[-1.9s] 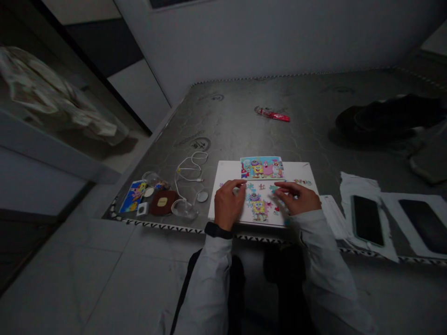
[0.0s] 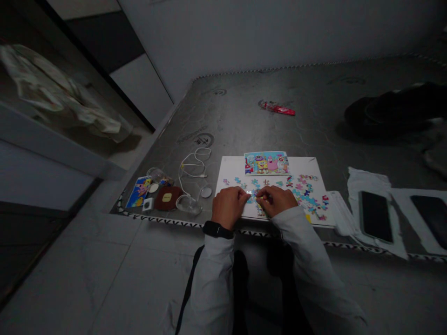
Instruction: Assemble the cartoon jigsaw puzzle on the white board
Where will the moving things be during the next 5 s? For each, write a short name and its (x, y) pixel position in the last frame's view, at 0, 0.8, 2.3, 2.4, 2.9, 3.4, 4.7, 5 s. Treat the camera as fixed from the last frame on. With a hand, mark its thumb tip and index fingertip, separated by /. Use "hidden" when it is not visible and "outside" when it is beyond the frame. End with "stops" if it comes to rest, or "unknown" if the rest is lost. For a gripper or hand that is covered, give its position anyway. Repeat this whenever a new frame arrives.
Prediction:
left hand: (248, 196)/(245, 199) (254, 200)/(249, 205) (253, 210)/(255, 202) (253, 210)/(257, 203) (254, 208)/(263, 203) (249, 210)/(250, 205) (251, 206)/(250, 210) (247, 204)/(247, 210)

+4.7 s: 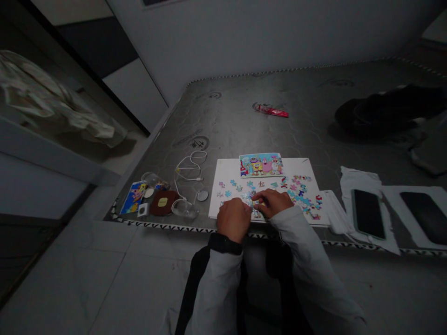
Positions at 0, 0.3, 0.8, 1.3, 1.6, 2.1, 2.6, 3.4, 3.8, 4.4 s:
left hand: (248, 208)/(246, 212) (243, 206)/(244, 212) (234, 192)/(236, 191) (232, 193)/(236, 193) (232, 193)/(235, 193) (231, 193)/(235, 193) (231, 194)/(234, 194) (231, 193)/(234, 193) (237, 189)/(242, 189) (245, 185)/(247, 182)

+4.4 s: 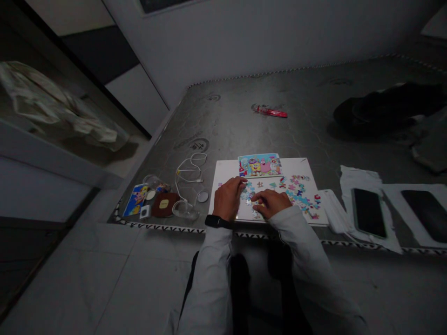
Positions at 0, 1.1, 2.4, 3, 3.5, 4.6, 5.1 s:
left hand: (243, 186)/(246, 182) (244, 189)/(245, 182) (232, 185)/(231, 184) (233, 193)/(231, 189) (234, 194)/(234, 190) (237, 192)/(236, 189) (236, 196)/(234, 191)

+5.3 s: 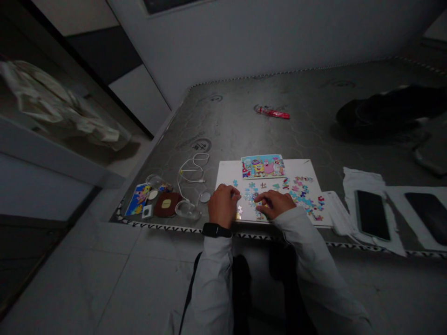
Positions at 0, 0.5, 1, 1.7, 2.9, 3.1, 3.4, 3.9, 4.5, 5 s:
pastel puzzle piece: hidden hidden (239, 197) (239, 199) (252, 210) (251, 210) (252, 211) (252, 212) (250, 209) (250, 209)
left hand: (238, 197)/(238, 195) (239, 198)/(238, 194) (238, 199)/(240, 195) (238, 202)/(239, 198) (249, 214)/(252, 213) (250, 215)/(251, 215) (252, 214)/(248, 215) (254, 216)/(249, 216) (231, 193)/(229, 197) (220, 196)/(219, 197)

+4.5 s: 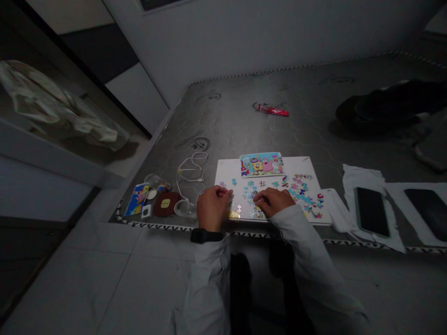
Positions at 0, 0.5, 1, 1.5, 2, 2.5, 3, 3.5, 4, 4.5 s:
blue patterned puzzle piece: hidden hidden hidden hidden (312, 201) (312, 201) (312, 201) (305, 190) stops
left hand: (230, 192)/(228, 195) (219, 194)/(218, 195) (226, 194)/(226, 193) (235, 189)/(234, 190) (237, 186)/(236, 190) stops
right hand: (258, 202)/(255, 201) (257, 200)/(255, 200) (271, 189)/(269, 189) (306, 186)/(306, 186) unknown

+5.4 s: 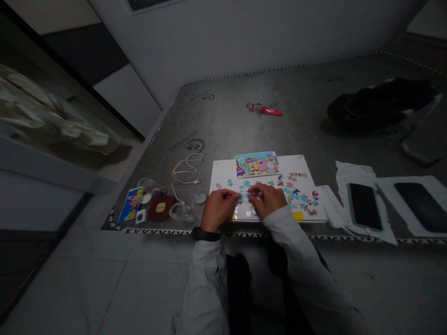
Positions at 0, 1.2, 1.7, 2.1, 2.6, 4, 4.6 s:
left hand: (239, 194)/(238, 198) (241, 197)/(237, 200) (239, 194)/(237, 197) (240, 196)/(238, 198) (241, 196)/(239, 197) (226, 241)/(235, 232) (228, 241)/(224, 230)
right hand: (250, 197)/(248, 194) (248, 202)/(248, 195) (249, 202)/(248, 195) (249, 201)/(248, 195) (248, 201)/(248, 195) (279, 241)/(282, 245) (283, 250)/(285, 256)

